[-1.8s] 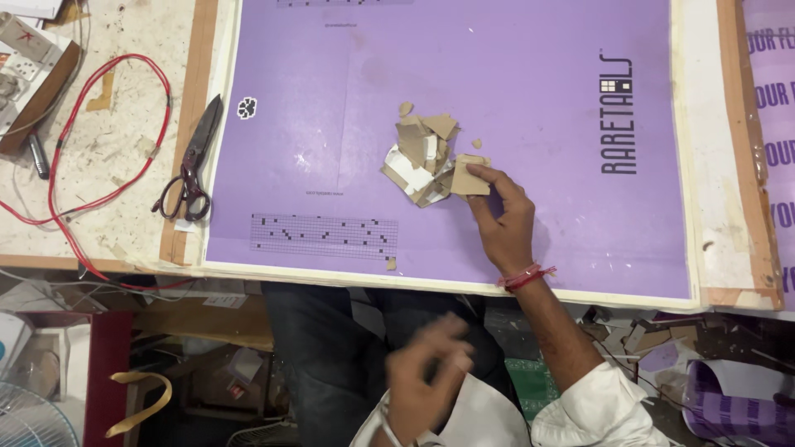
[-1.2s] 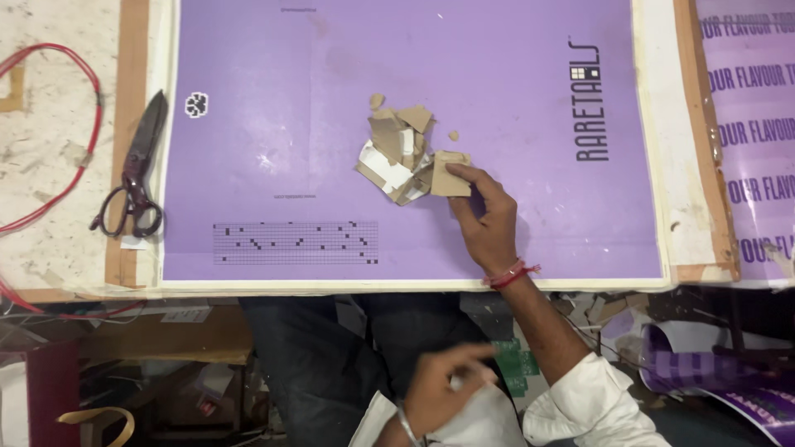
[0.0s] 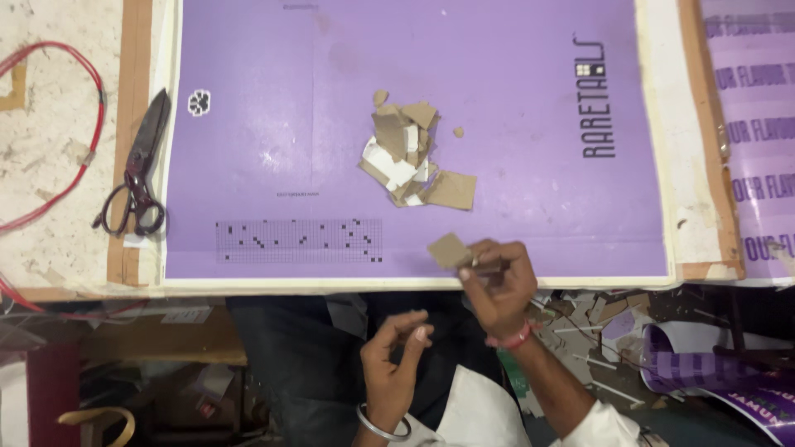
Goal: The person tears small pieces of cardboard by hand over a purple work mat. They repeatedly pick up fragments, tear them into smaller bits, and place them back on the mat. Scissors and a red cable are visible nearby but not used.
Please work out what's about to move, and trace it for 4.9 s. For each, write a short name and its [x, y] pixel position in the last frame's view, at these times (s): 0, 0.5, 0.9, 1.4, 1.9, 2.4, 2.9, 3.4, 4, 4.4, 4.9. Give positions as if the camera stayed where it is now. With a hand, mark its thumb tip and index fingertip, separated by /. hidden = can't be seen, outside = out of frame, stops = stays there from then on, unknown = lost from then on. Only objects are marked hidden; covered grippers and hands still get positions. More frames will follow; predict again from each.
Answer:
folded brown cardboard piece: [452, 252] [463, 322] [466, 326] [464, 330] [463, 325] [476, 312] [471, 323] [471, 319] [463, 319] [467, 305] [484, 336]
small rectangular cardboard fragment: hidden hidden hidden [446, 316] [327, 338] [414, 146] stops
left hand: [424, 328]/[424, 313] [455, 336]/[446, 301] [460, 339]/[461, 308] [437, 318]/[446, 314] [344, 319]/[341, 289] [466, 324]/[454, 292] [461, 318]/[465, 305] [472, 326]/[467, 309] [435, 305]/[446, 302] [455, 322]/[458, 309] [466, 337]/[473, 334]
right hand: [466, 267]/[485, 257] [462, 336]/[466, 324] [465, 338]/[467, 326] [468, 337]/[473, 329] [474, 334]/[472, 325] [475, 318]/[474, 311] [468, 328]/[471, 325] [467, 326]/[467, 323] [471, 330]/[475, 325] [481, 315]/[476, 309] [499, 341]/[481, 329]

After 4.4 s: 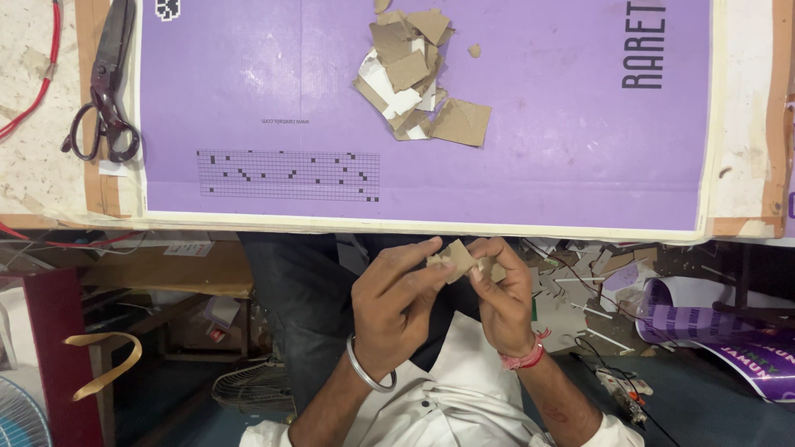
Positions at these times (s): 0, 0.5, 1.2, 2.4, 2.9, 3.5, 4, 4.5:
folded brown cardboard piece: [458, 260] [475, 293] hidden hidden hidden hidden hidden hidden
left hand: [443, 278]/[447, 264] [454, 294]/[462, 292] [463, 304]/[457, 302] [455, 315]/[452, 313] [454, 316]/[459, 311] [456, 310]/[452, 305] stops
right hand: [474, 270]/[469, 263] [491, 299]/[472, 285] [457, 321]/[465, 307] [457, 324]/[463, 314] [463, 312]/[458, 301] [458, 310]/[465, 305] [492, 287]/[491, 286] [508, 267]/[495, 259]

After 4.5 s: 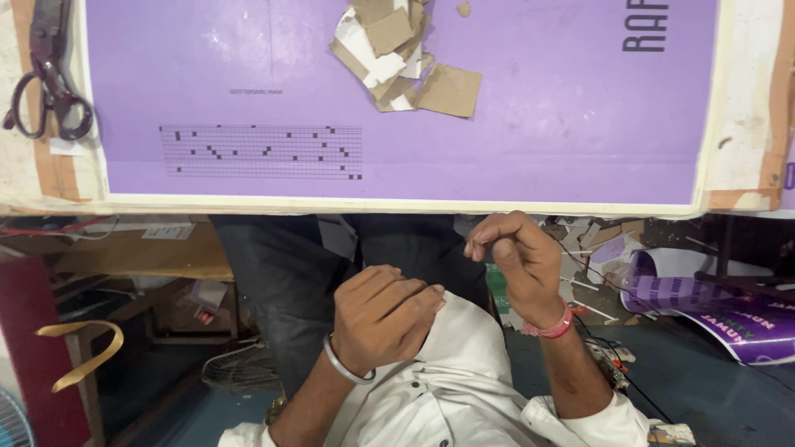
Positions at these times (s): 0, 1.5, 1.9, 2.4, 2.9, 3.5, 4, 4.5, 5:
left hand: [444, 296]/[438, 291] [392, 261]/[389, 257] [394, 257]/[391, 252] [396, 256]/[393, 253] [399, 279]/[410, 263] [427, 303]/[427, 298] [431, 294]/[444, 292] [427, 298]/[443, 296] [434, 305]/[452, 303]
right hand: [497, 247]/[483, 240] [572, 238]/[509, 206] [544, 268]/[508, 221] [502, 263]/[497, 277] [440, 289]/[432, 260] [424, 305]/[427, 300] [435, 271]/[431, 252] [436, 298]/[429, 282] [442, 289]/[441, 285]

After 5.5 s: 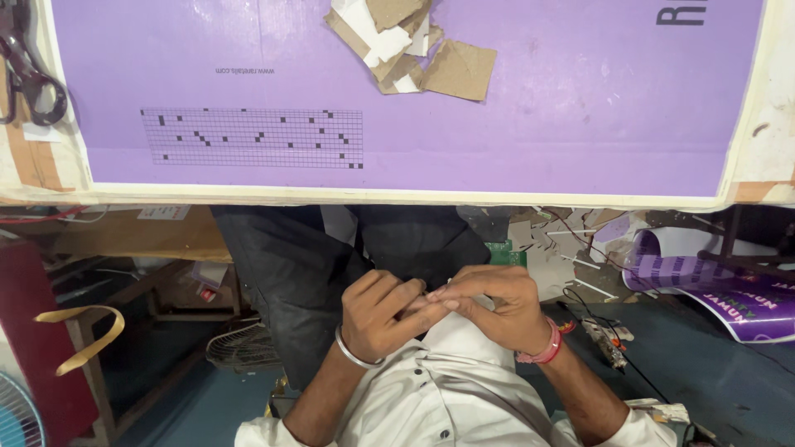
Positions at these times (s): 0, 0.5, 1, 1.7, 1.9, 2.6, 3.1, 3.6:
left hand: [441, 306]/[448, 303] [436, 307]/[444, 306] [432, 307]/[449, 308] [437, 321]/[457, 323] [445, 335]/[465, 335] [443, 324]/[467, 321] [450, 325]/[469, 324] [439, 322]/[463, 315]
right hand: [447, 300]/[440, 293] [449, 313]/[438, 280] [459, 295]/[444, 284] [459, 335]/[463, 321] [469, 353]/[475, 331] [471, 335]/[473, 318] [467, 334]/[480, 327] [464, 320]/[477, 310]

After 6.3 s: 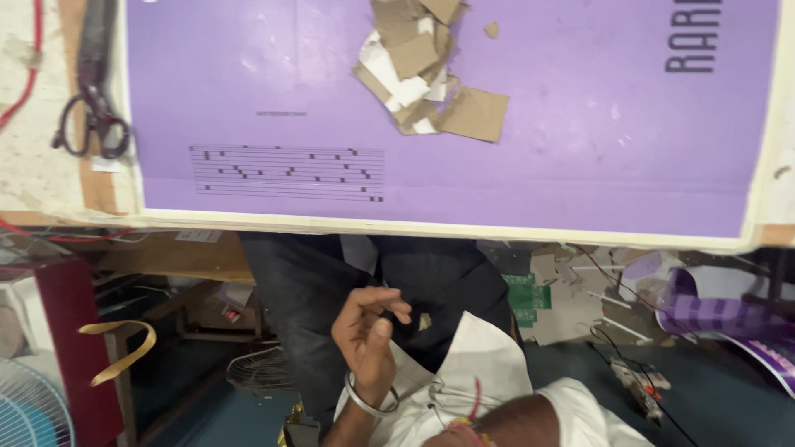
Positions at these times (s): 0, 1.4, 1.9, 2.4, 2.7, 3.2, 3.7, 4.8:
left hand: [386, 320]/[396, 293] [400, 313]/[406, 290] [403, 312]/[409, 291] [404, 316]/[410, 295] [423, 318]/[427, 297] [385, 280]/[393, 270] [258, 264]/[273, 261] outside
right hand: outside [438, 367]/[448, 354] [451, 352]/[450, 350] [451, 348]/[451, 346] [478, 352]/[475, 344] [506, 154]/[510, 153] [454, 142]/[459, 141] [451, 155]/[447, 146]

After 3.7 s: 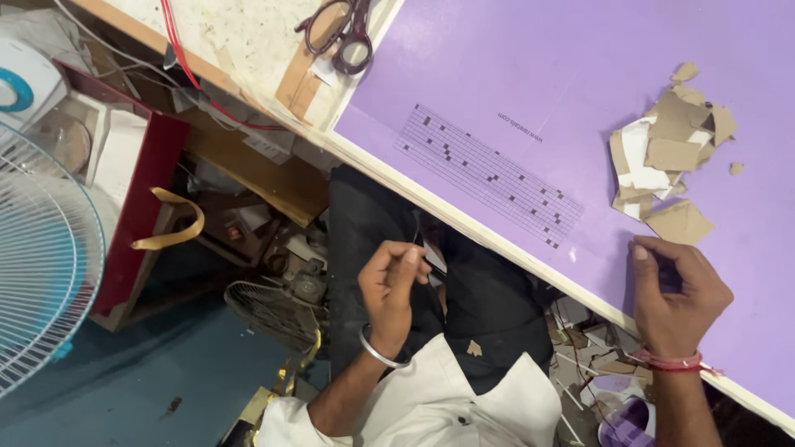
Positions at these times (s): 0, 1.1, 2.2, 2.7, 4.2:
left hand: [413, 252]/[423, 255] [242, 170]/[268, 169] [421, 318]/[439, 250] [416, 344]/[457, 228] [583, 168]/[584, 142]
right hand: [640, 245]/[642, 246] [644, 259]/[644, 249] [652, 265]/[653, 255] [648, 265]/[649, 254] [603, 261]/[603, 247]

